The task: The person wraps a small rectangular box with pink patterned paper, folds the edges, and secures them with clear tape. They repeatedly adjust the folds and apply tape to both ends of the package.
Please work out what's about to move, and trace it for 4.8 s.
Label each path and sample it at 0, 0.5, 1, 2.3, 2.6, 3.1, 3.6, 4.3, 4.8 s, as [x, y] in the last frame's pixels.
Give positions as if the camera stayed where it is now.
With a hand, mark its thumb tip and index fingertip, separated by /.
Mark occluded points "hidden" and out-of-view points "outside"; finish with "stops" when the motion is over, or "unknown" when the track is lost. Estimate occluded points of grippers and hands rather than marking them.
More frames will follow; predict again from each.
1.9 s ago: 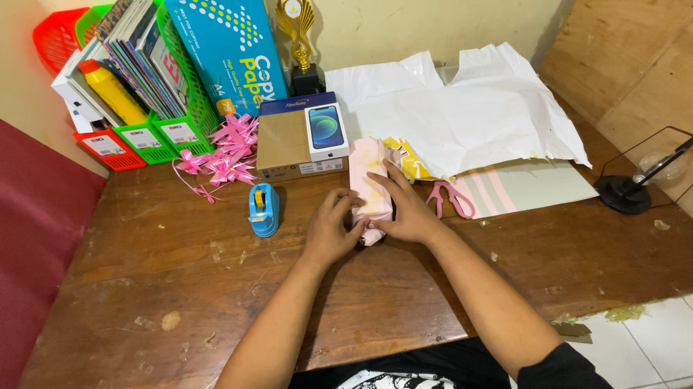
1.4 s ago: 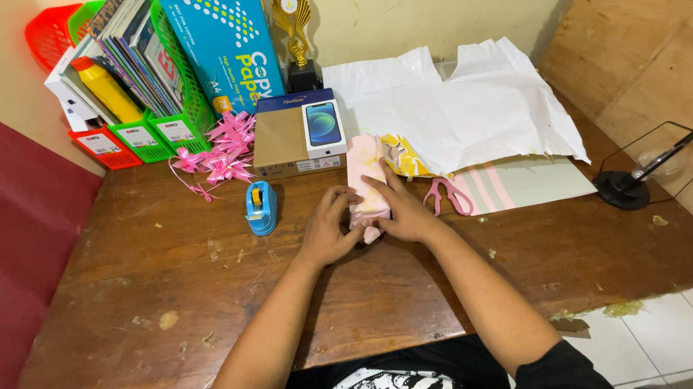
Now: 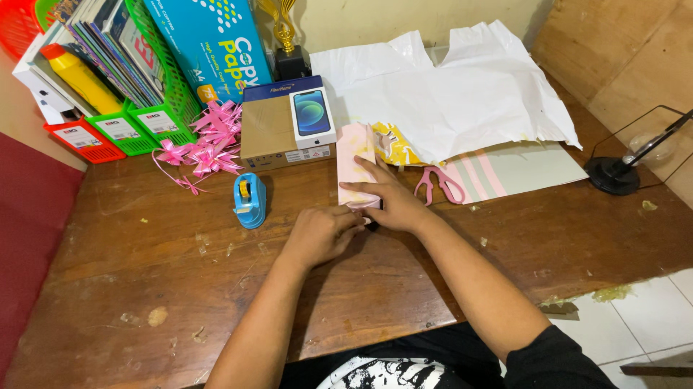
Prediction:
left hand: [355, 232]/[361, 224] [358, 241]/[357, 210] [355, 221]/[360, 211] [355, 202]/[353, 198] [355, 200]/[355, 196] [346, 207]/[348, 197] [354, 211]/[349, 202] [359, 217]/[357, 206] [359, 215]/[357, 203]
right hand: [362, 210]/[342, 186] [361, 214]/[342, 187] [371, 210]/[342, 187] [362, 215]/[373, 204] [360, 208]/[365, 201] [362, 203]/[374, 200] [365, 211]/[376, 206] [366, 217]/[370, 210] [364, 214]/[368, 208]

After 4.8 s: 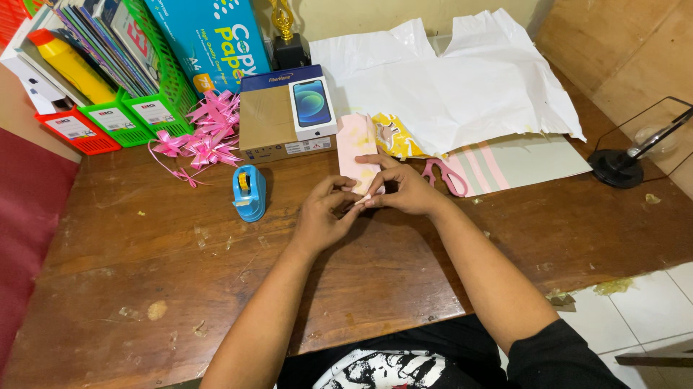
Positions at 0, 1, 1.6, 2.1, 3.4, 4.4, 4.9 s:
left hand: [362, 208]/[361, 195] [366, 202]/[361, 197] [364, 197]/[360, 193] [364, 196]/[360, 193] [360, 195]/[358, 194] [360, 191]/[340, 175] [337, 207]/[336, 191]
right hand: [367, 207]/[372, 200] [367, 193]/[368, 193] [366, 186]/[367, 190] [365, 187]/[365, 187] [365, 202]/[370, 191] stops

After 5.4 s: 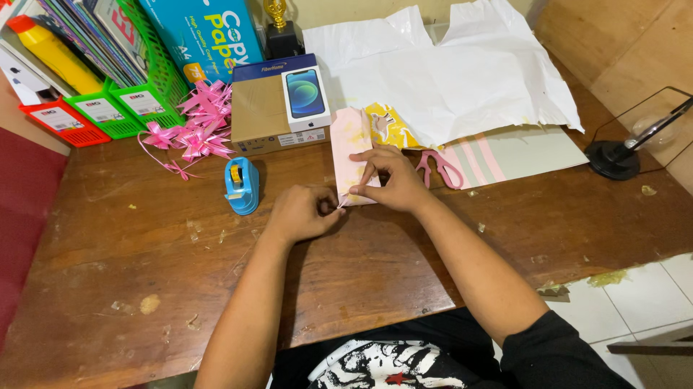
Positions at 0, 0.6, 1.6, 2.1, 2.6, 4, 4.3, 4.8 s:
small box wrapped in pink paper: [353, 157] [355, 157] [352, 156] [353, 156] [352, 156] [353, 156] [354, 160] [346, 169]
left hand: [342, 214]/[332, 208] [340, 205]/[330, 206] [353, 195]/[344, 185] [354, 199]/[350, 190] [356, 199]/[349, 185] [357, 201]/[346, 191] [347, 191]/[340, 190] [251, 173]/[243, 168]
right hand: [354, 191]/[368, 185] [355, 188]/[371, 182] [357, 186]/[360, 178] [358, 184]/[356, 173] [360, 179]/[355, 170] [358, 182]/[356, 175] [359, 176]/[359, 172] [309, 203]/[310, 190]

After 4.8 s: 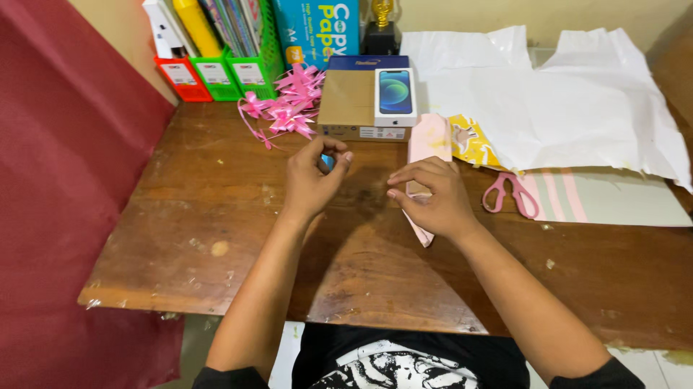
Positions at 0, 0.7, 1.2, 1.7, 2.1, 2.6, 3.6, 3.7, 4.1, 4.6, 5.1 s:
piece of clear tape: hidden hidden hidden hidden [310, 186] [311, 187] [310, 190] [310, 190] [312, 192] [335, 177] [438, 179]
left hand: [347, 156]/[340, 150] [313, 168]/[305, 171] [315, 164]/[313, 172] [311, 168]/[310, 177] [309, 189]/[309, 196] [312, 191]/[309, 196] [314, 191]/[308, 200] [313, 191]/[309, 199] [315, 194]/[309, 204] [325, 194]/[320, 195] [415, 242]/[425, 197]
right hand: [393, 195]/[397, 183] [320, 190]/[323, 164] [320, 182]/[325, 165] [318, 183]/[321, 168] [318, 182]/[319, 169] [308, 182]/[320, 168] [310, 184]/[325, 173] [310, 185]/[325, 174] [316, 189]/[328, 176] [343, 177]/[345, 171] [438, 182]/[442, 176]

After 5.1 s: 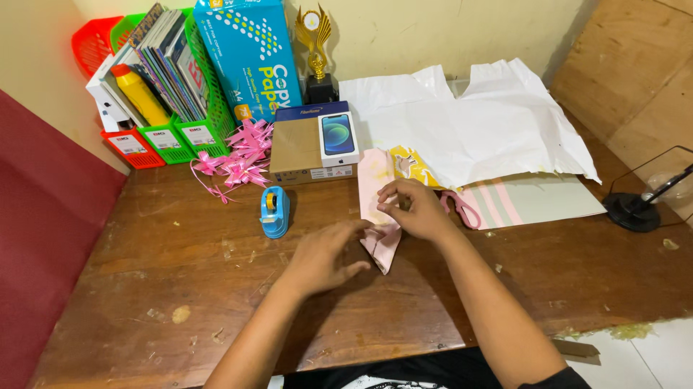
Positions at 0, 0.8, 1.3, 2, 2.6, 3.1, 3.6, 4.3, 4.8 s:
piece of clear tape: [380, 205] [383, 204] [379, 209] [386, 217] [384, 214] [384, 216] stops
left hand: [367, 267]/[368, 224] [382, 257]/[392, 238] [381, 239]/[379, 226] [378, 222]/[371, 211] [378, 224]/[369, 211] [378, 227]/[368, 216] [380, 226]/[368, 214] [379, 228]/[368, 218] [378, 226]/[363, 219]
right hand: [381, 208]/[383, 202] [387, 227]/[384, 206] [391, 232]/[383, 212] [384, 228]/[392, 220] [385, 219]/[387, 215] [386, 220]/[387, 217] [386, 223]/[386, 219] [385, 239]/[388, 225] [385, 234]/[383, 223]

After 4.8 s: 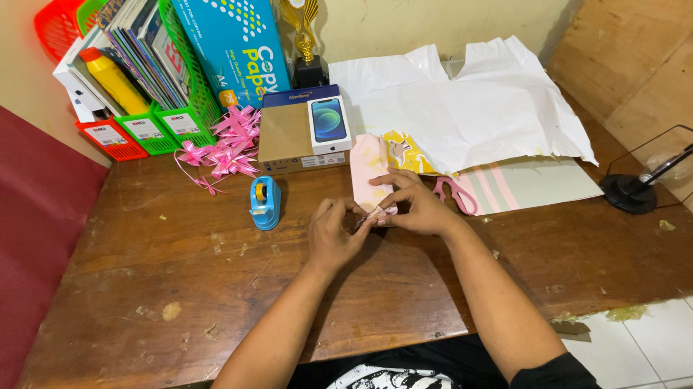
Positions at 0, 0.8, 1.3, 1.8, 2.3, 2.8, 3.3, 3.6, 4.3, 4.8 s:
piece of clear tape: [378, 211] [377, 211] [373, 210] [371, 209] [371, 208] [369, 202] [365, 200] [362, 200] hidden hidden
left hand: [372, 217]/[357, 210] [374, 219]/[358, 209] [371, 222]/[360, 209] [369, 220]/[361, 206] [371, 219]/[360, 205] [371, 214]/[359, 200] [370, 213]/[356, 196] [364, 210]/[351, 191] [373, 211]/[353, 194] [374, 213]/[355, 196]
right hand: [379, 224]/[377, 213] [379, 225]/[378, 215] [378, 226]/[375, 212] [378, 219]/[374, 208] [374, 216]/[377, 207] [373, 209]/[376, 205] [373, 203]/[374, 198] [372, 203]/[374, 196] [371, 205]/[380, 189] [373, 204]/[377, 196]

